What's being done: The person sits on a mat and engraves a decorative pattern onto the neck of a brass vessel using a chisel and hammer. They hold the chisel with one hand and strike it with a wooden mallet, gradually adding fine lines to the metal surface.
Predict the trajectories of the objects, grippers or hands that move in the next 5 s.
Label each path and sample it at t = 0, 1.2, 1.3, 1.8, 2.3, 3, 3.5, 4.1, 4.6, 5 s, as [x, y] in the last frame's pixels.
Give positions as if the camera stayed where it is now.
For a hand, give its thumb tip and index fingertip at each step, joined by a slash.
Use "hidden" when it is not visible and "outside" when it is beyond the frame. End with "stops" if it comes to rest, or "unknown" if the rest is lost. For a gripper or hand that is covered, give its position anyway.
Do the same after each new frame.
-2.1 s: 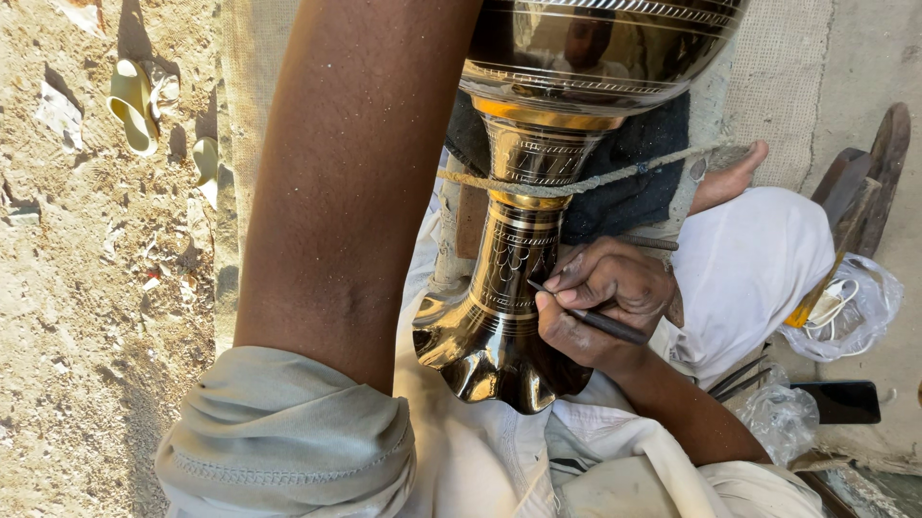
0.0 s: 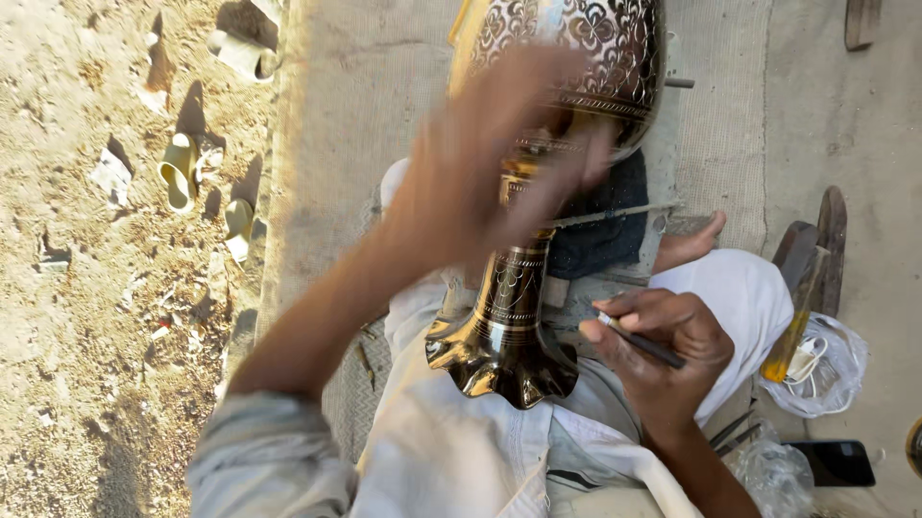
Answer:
wooden mallet stick: hidden hidden hidden hidden [787, 276] [764, 283] [752, 293] [686, 269] [695, 201] [700, 224]
dark steel chisel: [641, 341] [313, 337] [321, 333] [343, 264] [476, 226] [612, 235] [608, 230] [598, 246] [553, 235] [571, 243]
right hand: [589, 330]/[630, 320] [581, 308]/[601, 281] [584, 304]/[602, 277] [611, 280]/[618, 262] [716, 303]/[741, 282] [683, 329]/[733, 295] [674, 340]/[714, 300] [698, 305]/[723, 279] [745, 264]/[733, 224] [799, 274]/[770, 224]

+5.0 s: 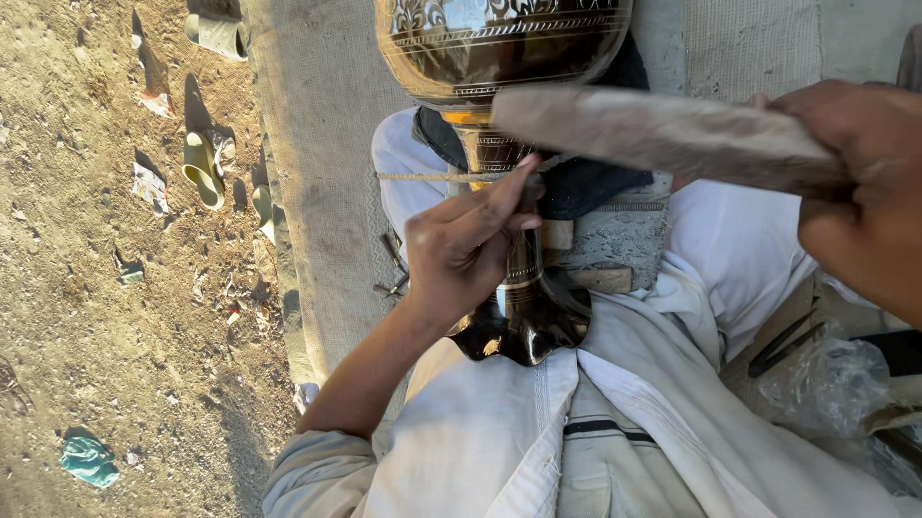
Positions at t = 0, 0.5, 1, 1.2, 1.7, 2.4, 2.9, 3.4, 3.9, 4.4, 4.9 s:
wooden mallet stick: [684, 140] [671, 182] [782, 264] [756, 303] [780, 341] [748, 236] [728, 230] [738, 229] [738, 227] [736, 231] [744, 237]
dark steel chisel: [527, 199] [553, 197] [583, 226] [584, 242] [579, 262] [325, 292] [381, 342] hidden hidden hidden hidden
left hand: [516, 216]/[529, 158] [524, 218]/[583, 153] [538, 241]/[578, 231] [530, 244]/[604, 226] [530, 263]/[600, 252] [326, 278]/[316, 265] [368, 328]/[357, 331] [359, 253]/[348, 262] [361, 266]/[349, 285] [395, 321]/[376, 330] [385, 306]/[373, 310]
right hand: [813, 180]/[770, 125] [713, 212]/[737, 168] [676, 281]/[700, 272] [677, 284]/[701, 279] [665, 289]/[688, 280] [703, 231]/[726, 214] [692, 211]/[700, 218] [696, 212]/[702, 217] [700, 208]/[704, 214] [697, 212]/[701, 216] [707, 219]/[710, 221]

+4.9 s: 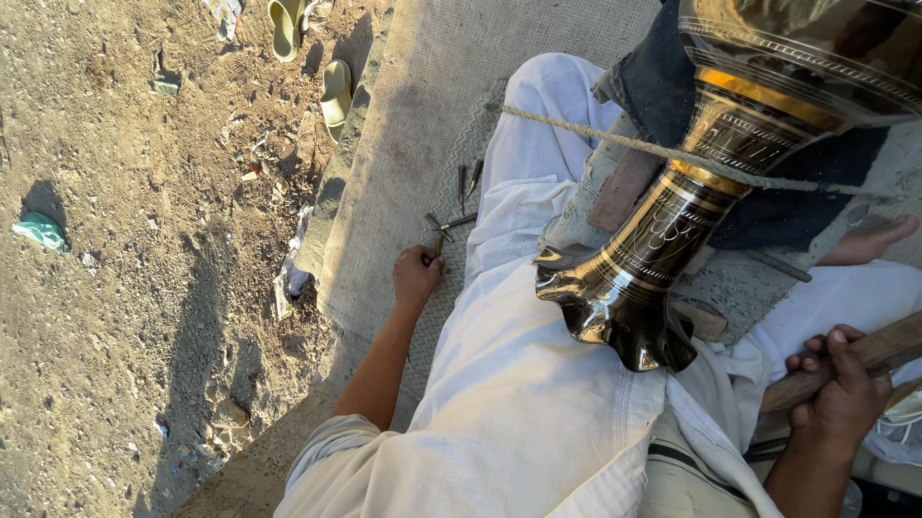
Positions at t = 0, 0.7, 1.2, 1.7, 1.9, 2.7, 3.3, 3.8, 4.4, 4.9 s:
wooden mallet stick: [867, 355] [874, 349] outside outside [869, 311] outside outside outside [877, 475] [806, 360]
brass-coloured chisel: [436, 249] [434, 209] [687, 164] [790, 265] [783, 273] [728, 213] [739, 220] [781, 248] [733, 323] [725, 291]
left hand: [451, 246]/[436, 244] [438, 206]/[448, 191] [679, 238]/[720, 160] [736, 270]/[865, 258] [722, 268]/[852, 277] [704, 240]/[785, 205] [695, 243]/[778, 207] [685, 250]/[782, 248] [682, 277]/[733, 301] [653, 248]/[744, 270]
right hand: [836, 320]/[837, 324] [827, 319]/[840, 319] [820, 378]/[852, 360] [795, 368]/[868, 359] [807, 353]/[878, 348] outside outside [859, 337]/[906, 325] [779, 377]/[789, 383] [824, 376]/[847, 376]

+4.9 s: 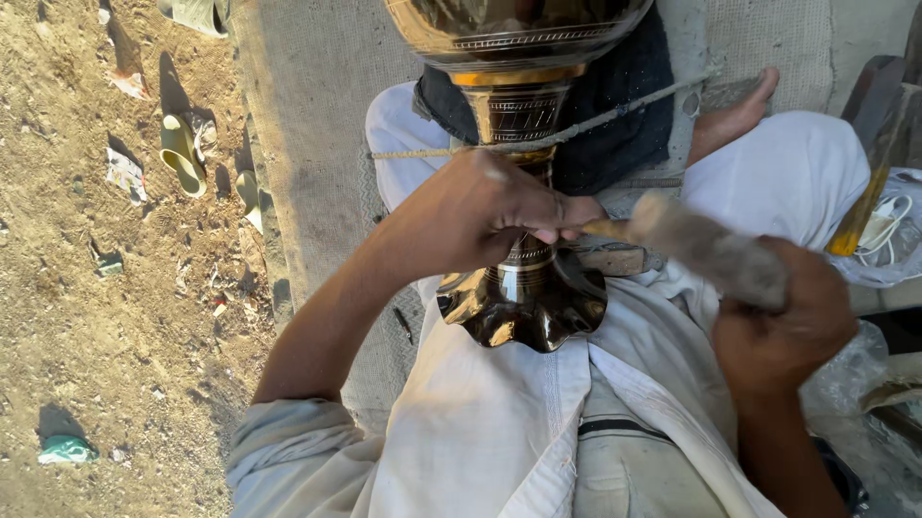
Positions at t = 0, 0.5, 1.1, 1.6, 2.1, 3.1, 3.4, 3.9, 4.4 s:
wooden mallet stick: [713, 252] [815, 66] [692, 107] [689, 157] [828, 276] [804, 349] [774, 293] [661, 126] [685, 55]
brass-coloured chisel: [605, 229] [515, 176] [523, 184] [581, 183] [628, 238] [594, 272] [582, 247] [505, 189] [488, 189]
left hand: [512, 227]/[588, 212] [505, 210]/[515, 164] [514, 213]/[526, 166] [524, 217]/[580, 159] [539, 242]/[614, 218] [543, 262]/[583, 261] [509, 236]/[562, 229] [497, 215]/[498, 173] [498, 217]/[494, 174]
right hand: [735, 259]/[752, 250] [792, 154]/[737, 114] [829, 153]/[790, 92] [734, 189]/[762, 154] [706, 266]/[732, 261] [706, 278]/[743, 278] [742, 268]/[767, 262] [740, 149]/[737, 121] [745, 136]/[694, 92]

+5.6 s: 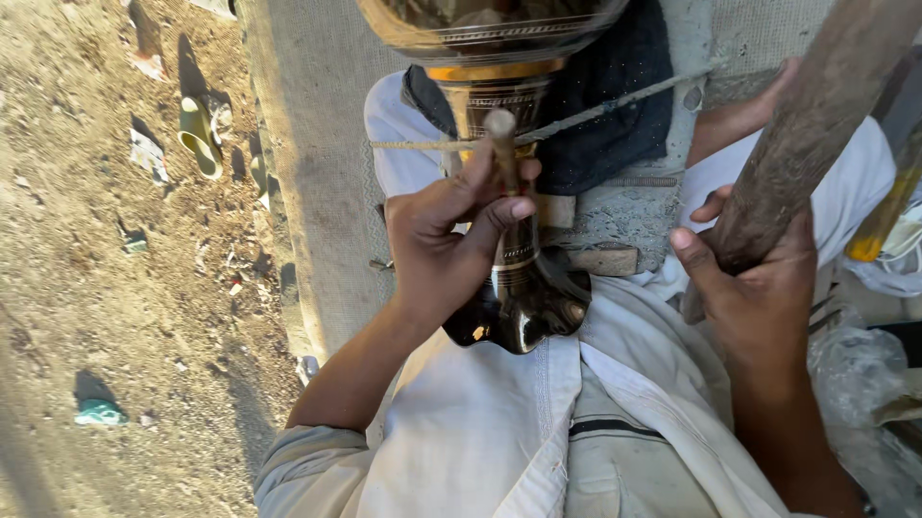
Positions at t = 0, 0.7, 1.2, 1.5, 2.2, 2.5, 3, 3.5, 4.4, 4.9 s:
wooden mallet stick: [795, 151] [749, 102] [731, 212] [746, 184] [643, 112] [621, 125] [607, 137] [623, 141] [704, 218] [721, 216]
brass-coloured chisel: [506, 155] [587, 155] [649, 177] [583, 145] [512, 172] [501, 193] [499, 206] [547, 203] [635, 197] [607, 178]
left hand: [516, 203]/[500, 137] [557, 197]/[591, 139] [550, 224]/[608, 197] [557, 203]/[594, 161] [513, 202]/[508, 158] [512, 211]/[505, 174] [508, 215]/[502, 185] [520, 214]/[514, 187] [562, 223]/[614, 196] [547, 224]/[596, 200]
right hand: [680, 238]/[740, 195] [773, 157]/[793, 100] [713, 234]/[746, 221] [705, 240]/[735, 232] [778, 123]/[712, 87] [785, 138]/[725, 100] [788, 144]/[724, 104] [802, 147]/[739, 101] [710, 254]/[736, 240] [693, 265]/[719, 253]

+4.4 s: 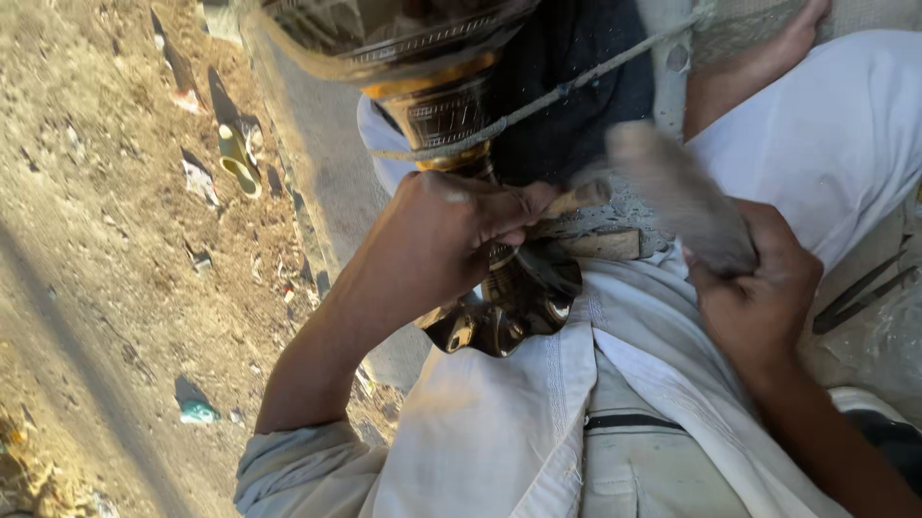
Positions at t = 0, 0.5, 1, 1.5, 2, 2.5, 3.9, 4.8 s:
wooden mallet stick: [684, 201] [705, 197] [745, 93] [531, 150] [542, 132] [795, 239] [515, 136] [485, 331]
brass-coloured chisel: [575, 200] [531, 188] [441, 196] [414, 225] [425, 215] [525, 240] [380, 219] [355, 195]
left hand: [505, 235]/[549, 202] [482, 240]/[516, 215] [437, 226]/[419, 188] [427, 233]/[396, 203] [441, 239]/[411, 197] [454, 265]/[496, 225] [395, 238]/[366, 202] [386, 223]/[372, 178]
right hand: [695, 241]/[721, 223] [679, 254]/[706, 238] [667, 173]/[683, 122] [691, 143]/[603, 98] [683, 147]/[616, 86] [686, 236]/[707, 215] [656, 157]/[580, 105] [529, 328]/[515, 288]

